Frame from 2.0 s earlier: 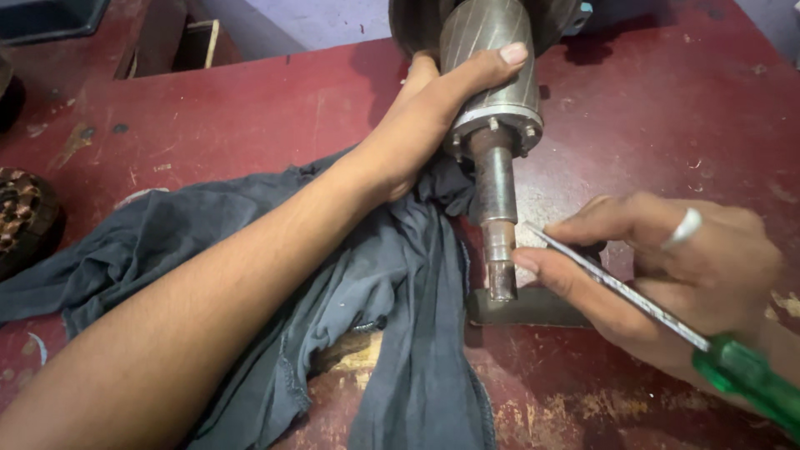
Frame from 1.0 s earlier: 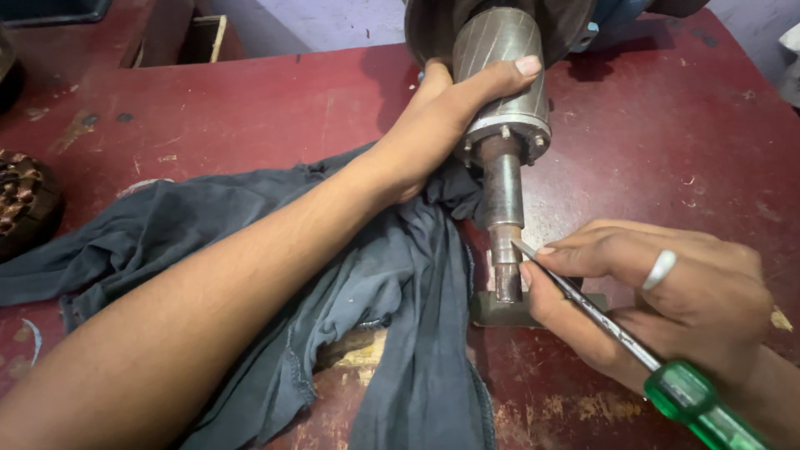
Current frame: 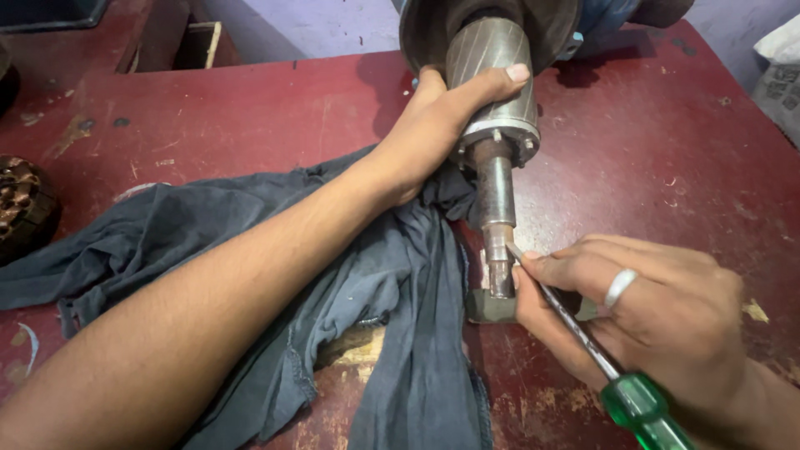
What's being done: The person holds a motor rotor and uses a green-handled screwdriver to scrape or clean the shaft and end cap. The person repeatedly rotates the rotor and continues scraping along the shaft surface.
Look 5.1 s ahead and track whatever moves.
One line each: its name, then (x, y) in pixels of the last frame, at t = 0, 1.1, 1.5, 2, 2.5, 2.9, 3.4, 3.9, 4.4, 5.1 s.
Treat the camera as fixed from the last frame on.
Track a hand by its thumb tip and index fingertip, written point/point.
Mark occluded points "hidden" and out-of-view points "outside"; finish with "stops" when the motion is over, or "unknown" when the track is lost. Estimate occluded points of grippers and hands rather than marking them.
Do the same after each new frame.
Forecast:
green-handled screwdriver: (618, 379) (613, 367) (626, 376) (617, 359) (622, 350) (611, 359) (610, 347) (606, 386) (607, 363) (600, 384)
left hand: (514, 70)/(475, 78) (493, 65)/(470, 80) (505, 68)/(463, 75) (511, 67)/(464, 77) (505, 70)/(458, 74) stops
right hand: (516, 267)/(537, 263) (523, 267)/(548, 268) (518, 262)/(549, 269) (521, 258)/(541, 258) (526, 267)/(554, 272) (512, 257)/(537, 260) (514, 262)/(538, 265) (511, 270)/(541, 270) (515, 269)/(545, 272) (505, 274)/(536, 273)

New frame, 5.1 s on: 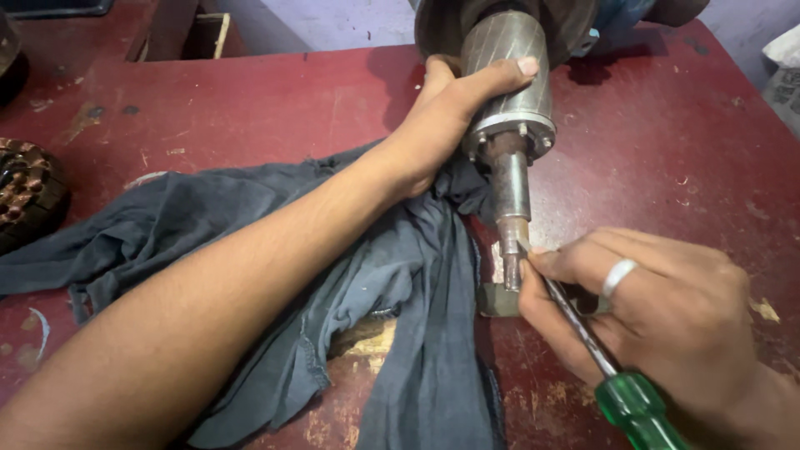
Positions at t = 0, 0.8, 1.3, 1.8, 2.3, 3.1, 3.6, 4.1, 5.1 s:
green-handled screwdriver: (612, 376) (603, 356) (616, 340) (638, 368) (645, 351) (625, 334) (658, 351) (667, 324) (639, 338)
right hand: (519, 269)/(550, 269) (514, 257)/(541, 251) (522, 258)/(548, 259) (537, 256)/(562, 262) (535, 247)/(559, 245) (531, 259)/(552, 254) (548, 276)/(556, 254) (541, 262)/(548, 243) (534, 260)/(547, 241)

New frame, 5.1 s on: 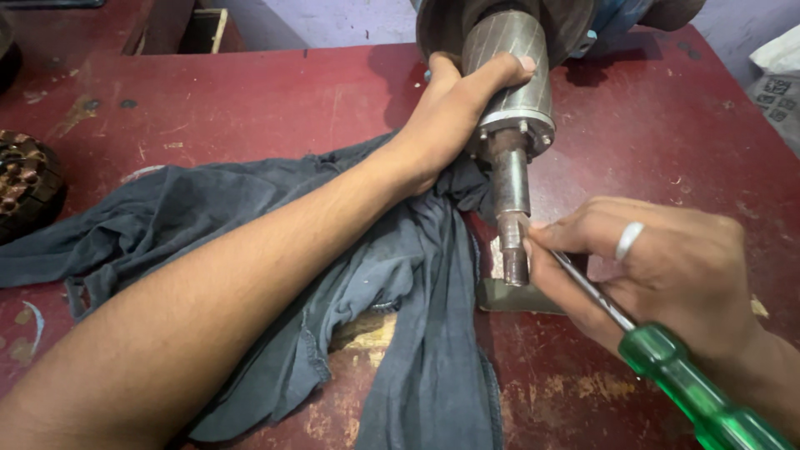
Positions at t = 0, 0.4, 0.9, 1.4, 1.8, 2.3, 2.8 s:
green-handled screwdriver: (632, 330) (647, 337) (677, 289) (702, 277) (699, 310) (692, 291) (712, 312)
right hand: (530, 253)/(543, 235) (527, 250)/(537, 231) (556, 248)/(551, 233) (564, 240)/(567, 234) (555, 246)/(559, 240) (561, 241)/(563, 240) (570, 262)/(574, 257)

